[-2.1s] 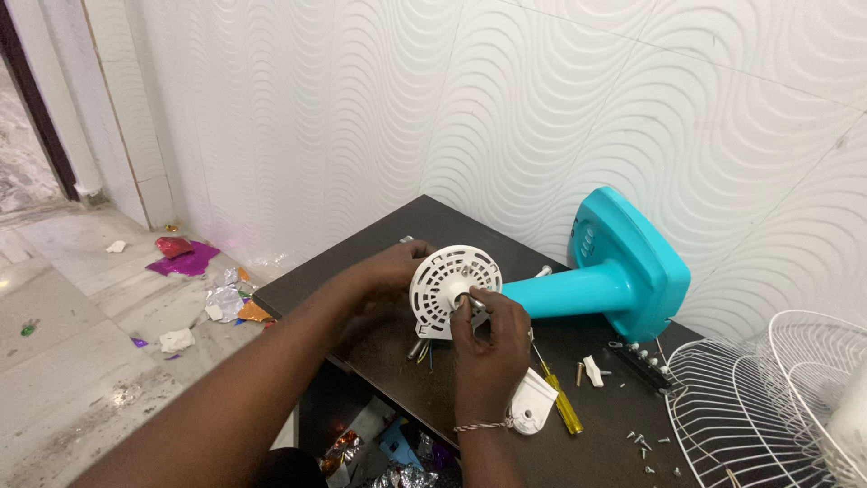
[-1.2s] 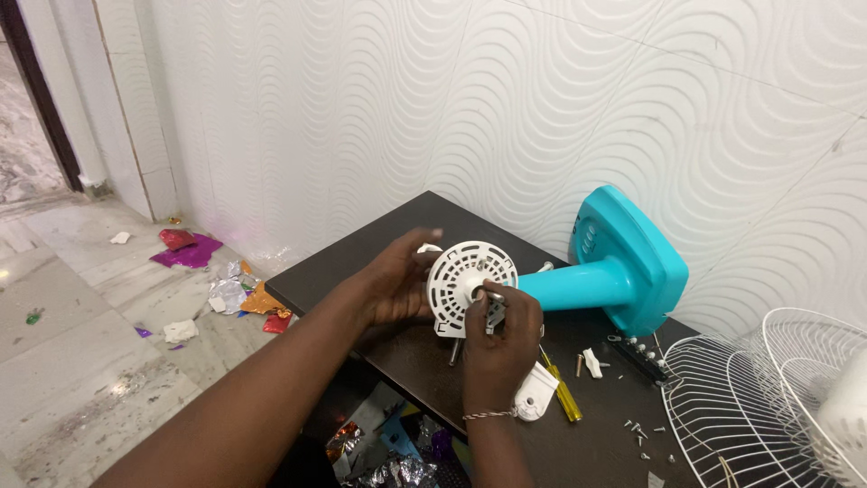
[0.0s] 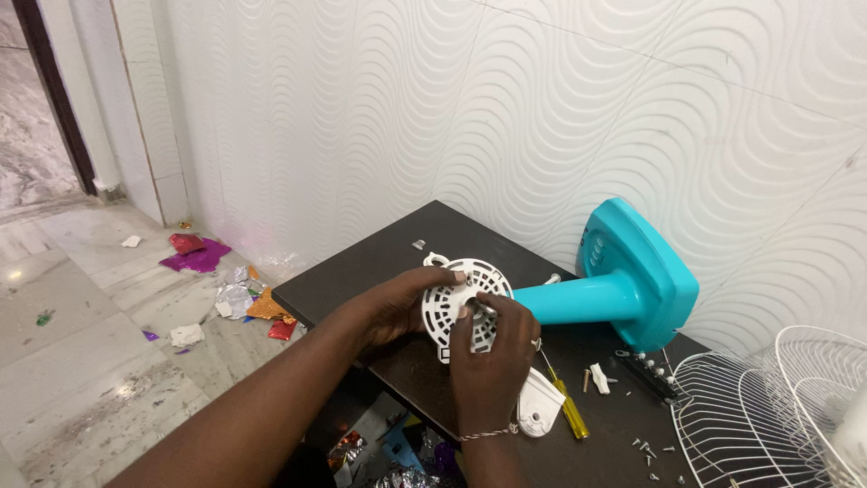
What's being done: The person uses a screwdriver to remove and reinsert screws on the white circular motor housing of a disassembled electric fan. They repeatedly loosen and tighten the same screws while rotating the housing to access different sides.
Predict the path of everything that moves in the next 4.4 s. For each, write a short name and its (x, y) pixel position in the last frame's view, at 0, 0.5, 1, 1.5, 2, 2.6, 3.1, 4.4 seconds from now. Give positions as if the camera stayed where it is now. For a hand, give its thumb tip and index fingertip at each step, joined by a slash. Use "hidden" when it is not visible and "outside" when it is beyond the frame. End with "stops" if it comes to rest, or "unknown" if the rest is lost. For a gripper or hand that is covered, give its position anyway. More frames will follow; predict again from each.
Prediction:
left hand: (460, 278)/(468, 288) (460, 283)/(454, 280) (457, 288)/(453, 280) (450, 285)/(451, 282) (453, 286)/(449, 284) (452, 280)/(453, 284) (456, 287)/(448, 283) (446, 283)/(446, 284)
right hand: (463, 310)/(481, 303) (443, 314)/(487, 301) (442, 317)/(502, 294) (470, 311)/(492, 298) (476, 311)/(486, 306) (487, 312)/(491, 311) (486, 309)/(488, 312) (502, 320)/(514, 325)

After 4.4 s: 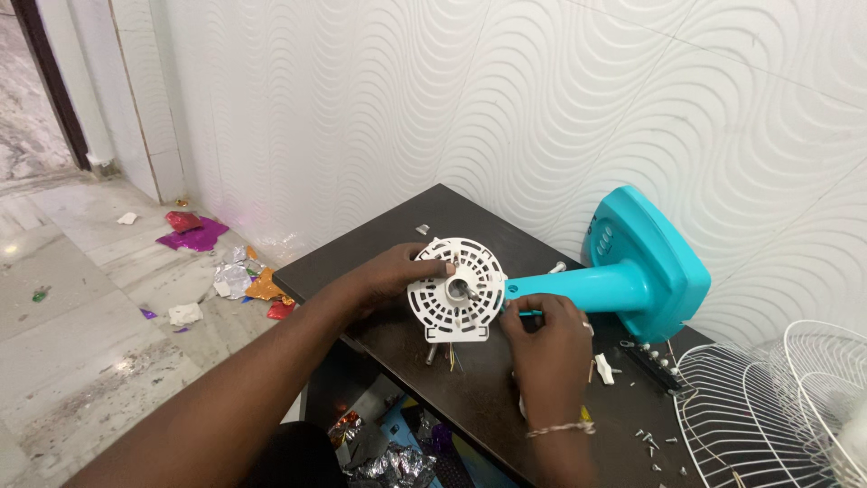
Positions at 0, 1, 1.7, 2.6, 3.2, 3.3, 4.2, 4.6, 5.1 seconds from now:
right hand: (508, 309)/(519, 315) (462, 259)/(475, 246) (470, 262)/(477, 258) (473, 259)/(489, 249) (486, 256)/(497, 244) (486, 259)/(489, 252) (471, 271)/(495, 258) stops

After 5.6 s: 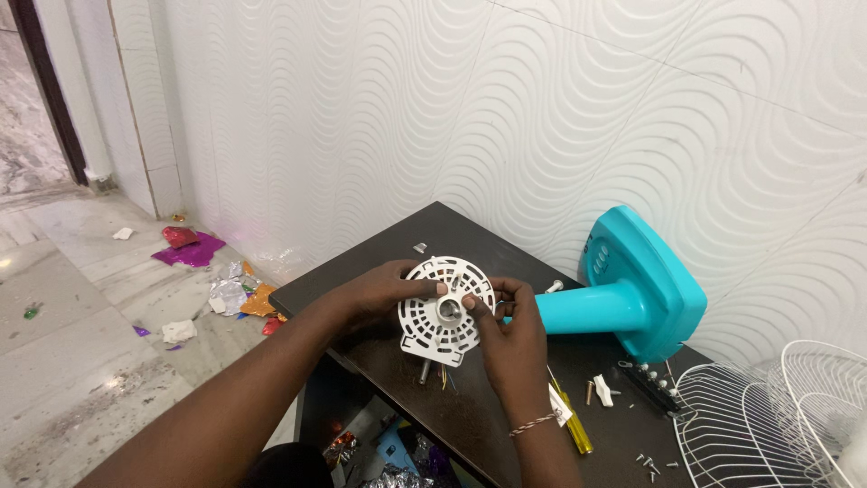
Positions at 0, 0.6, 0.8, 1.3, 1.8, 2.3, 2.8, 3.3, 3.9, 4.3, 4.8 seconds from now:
right hand: (465, 299)/(488, 287) (471, 298)/(474, 288) (466, 292)/(471, 281) (461, 289)/(470, 281) (459, 298)/(459, 285) (468, 292)/(477, 280) (471, 295)/(480, 286) (461, 287)/(466, 280) (459, 280)/(464, 284) (458, 277)/(471, 284) (457, 278)/(474, 284)

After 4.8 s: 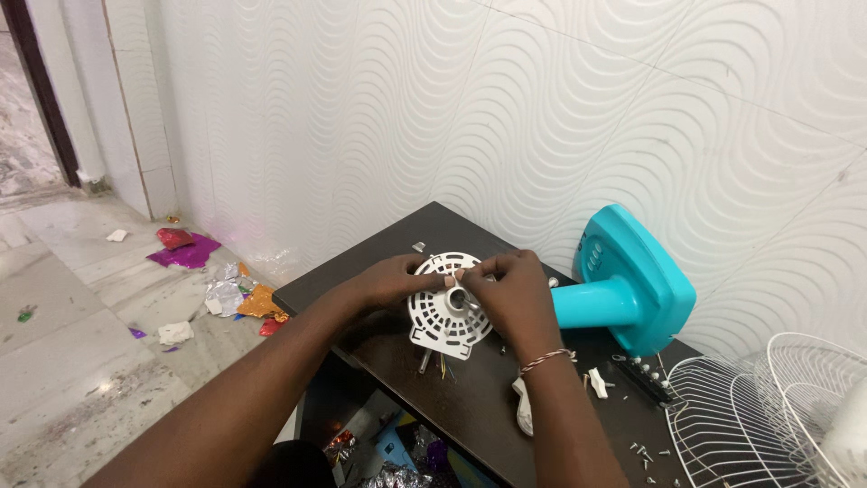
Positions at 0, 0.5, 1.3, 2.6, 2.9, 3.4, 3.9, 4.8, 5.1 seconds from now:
yellow-handled screwdriver: hidden hidden (565, 409) (523, 330) (511, 325) (511, 325) (512, 326) (497, 301) (497, 292)
right hand: (461, 276)/(476, 282) (461, 287)/(475, 289) (580, 405)/(590, 405) (512, 320)/(522, 301) (497, 314)/(507, 300) (499, 316)/(510, 302) (498, 314)/(509, 300) (483, 286)/(497, 273) (472, 276)/(502, 277)

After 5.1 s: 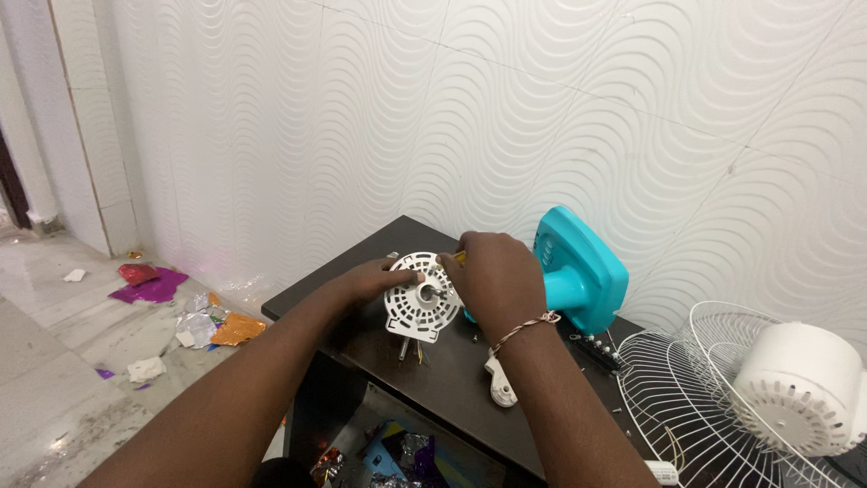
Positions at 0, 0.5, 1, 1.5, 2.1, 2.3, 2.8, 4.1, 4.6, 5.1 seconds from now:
right hand: (440, 260)/(464, 260) (451, 266)/(469, 259) (454, 263)/(481, 277) (455, 268)/(465, 262) (454, 260)/(484, 281) (454, 271)/(467, 261) (449, 259)/(467, 263) (457, 262)/(468, 268) (468, 280)/(473, 277) (463, 266)/(491, 271)

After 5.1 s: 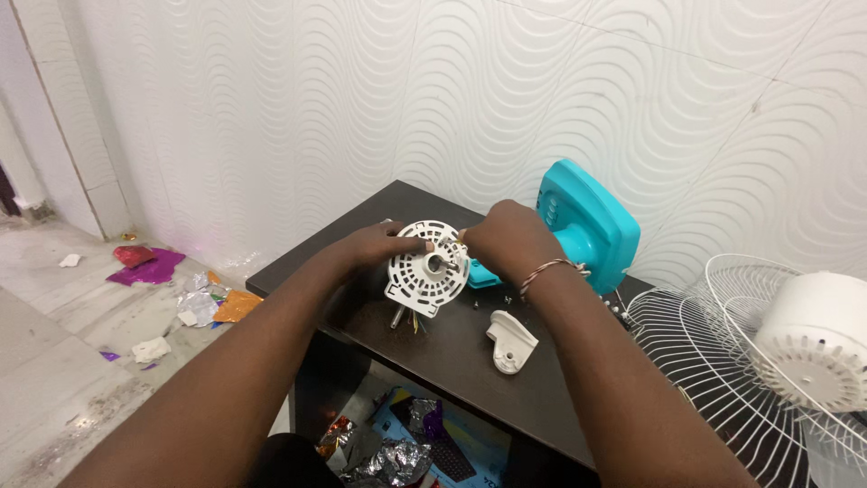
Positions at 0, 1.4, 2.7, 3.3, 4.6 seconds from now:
white circular fan motor housing: (428, 266) (415, 269) (417, 268) (407, 263) (417, 262)
yellow-handled screwdriver: (461, 237) (561, 331) (468, 253) (476, 237) (447, 240)
left hand: (426, 249)/(411, 237) (413, 248)/(410, 249) (417, 252)/(401, 254) (405, 244)/(405, 252) (416, 243)/(414, 252)
right hand: (462, 237)/(493, 241) (569, 348)/(578, 318) (432, 257)/(446, 247) (462, 249)/(472, 217) (436, 240)/(457, 248)

